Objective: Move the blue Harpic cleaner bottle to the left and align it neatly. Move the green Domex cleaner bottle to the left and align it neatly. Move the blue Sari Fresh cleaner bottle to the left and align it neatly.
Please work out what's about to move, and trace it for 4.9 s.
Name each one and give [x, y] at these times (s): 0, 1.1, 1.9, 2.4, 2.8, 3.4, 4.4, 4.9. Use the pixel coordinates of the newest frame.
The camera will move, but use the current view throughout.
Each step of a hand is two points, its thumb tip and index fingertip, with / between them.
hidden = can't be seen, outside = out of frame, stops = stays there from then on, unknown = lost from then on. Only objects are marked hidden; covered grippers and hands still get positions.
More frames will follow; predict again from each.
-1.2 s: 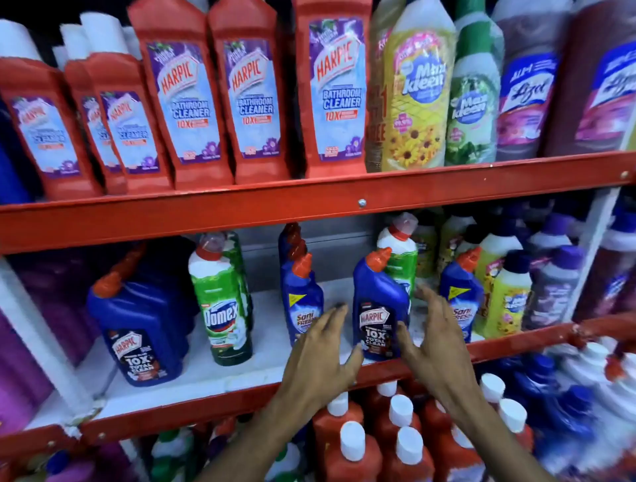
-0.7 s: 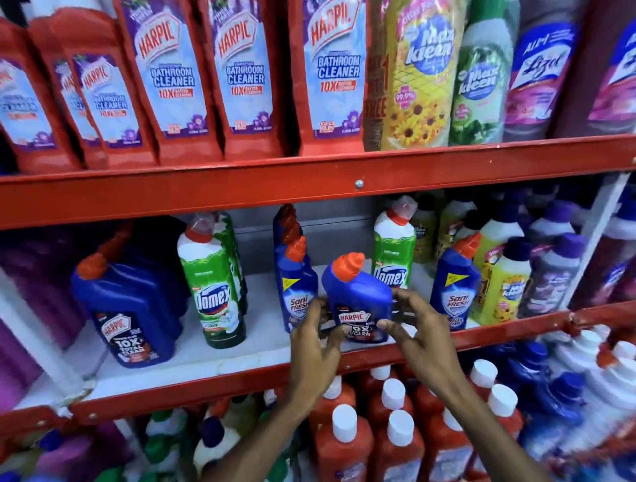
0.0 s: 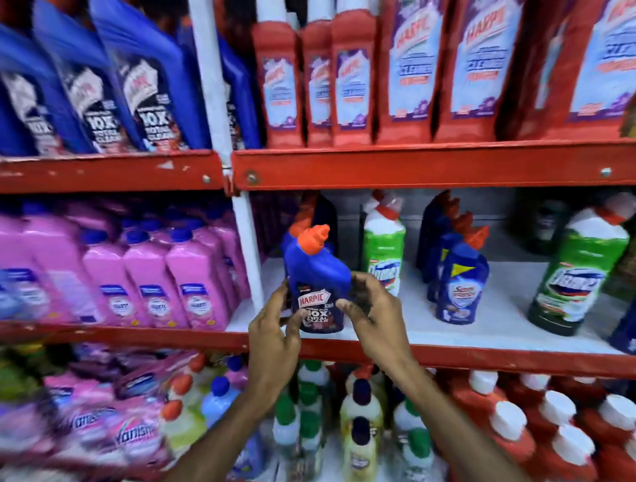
blue Harpic bottle with orange cap: [318, 285] [303, 292] stops
green and white Domex bottle: [578, 270] [578, 270] [576, 269] [557, 272] [405, 266] [389, 277] stops
blue Sani Fresh bottle with orange cap: [627, 331] [627, 331] [627, 331] [627, 331] [627, 331] [627, 331] outside [548, 287]
left hand: [303, 308]/[292, 279] [470, 350]/[471, 288] [559, 297]/[544, 275] [536, 304]/[515, 277] [402, 296]/[388, 272] [406, 311]/[387, 277] outside/[632, 301] [553, 316]/[537, 285]
right hand: [340, 303]/[342, 279] [537, 325]/[552, 277] [596, 297]/[596, 279] [574, 312]/[580, 281] [425, 293]/[423, 268] [438, 303]/[451, 263] outside [590, 319]/[585, 298]

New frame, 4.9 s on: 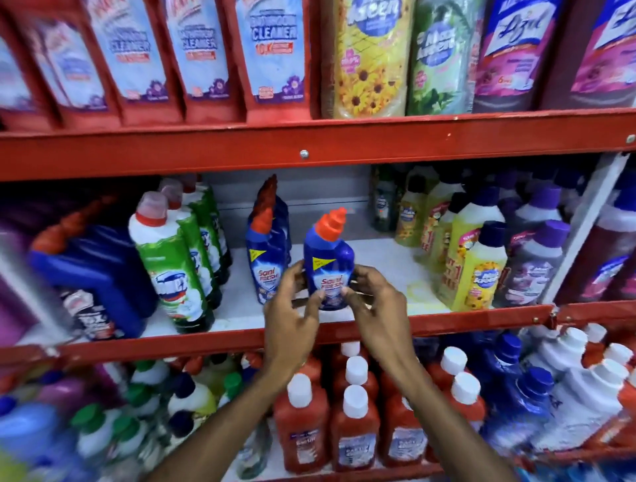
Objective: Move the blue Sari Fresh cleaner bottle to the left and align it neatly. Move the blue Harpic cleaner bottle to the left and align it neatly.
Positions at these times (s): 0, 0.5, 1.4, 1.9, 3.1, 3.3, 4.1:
blue Harpic bottle with orange cap: [79, 291] [79, 291] [79, 291] [79, 291] [79, 291] [79, 291] [96, 291]
green and white Domex bottle: [167, 268] [167, 268] [167, 268] [167, 268] [176, 266] [174, 265] [181, 267]
blue Sani Fresh bottle with orange cap: [329, 263] [266, 279] stops
left hand: [320, 291]/[307, 263] [257, 304]/[248, 274] [246, 281]/[270, 276] [233, 287]/[232, 274] [140, 294]/[171, 274] [135, 300]/[159, 277] [81, 322]/[72, 294]
right hand: [347, 290]/[346, 271] [281, 301]/[281, 285] [288, 279]/[278, 278] [302, 278]/[296, 267] [196, 285]/[195, 283] [195, 287]/[205, 279] [118, 310]/[125, 290]

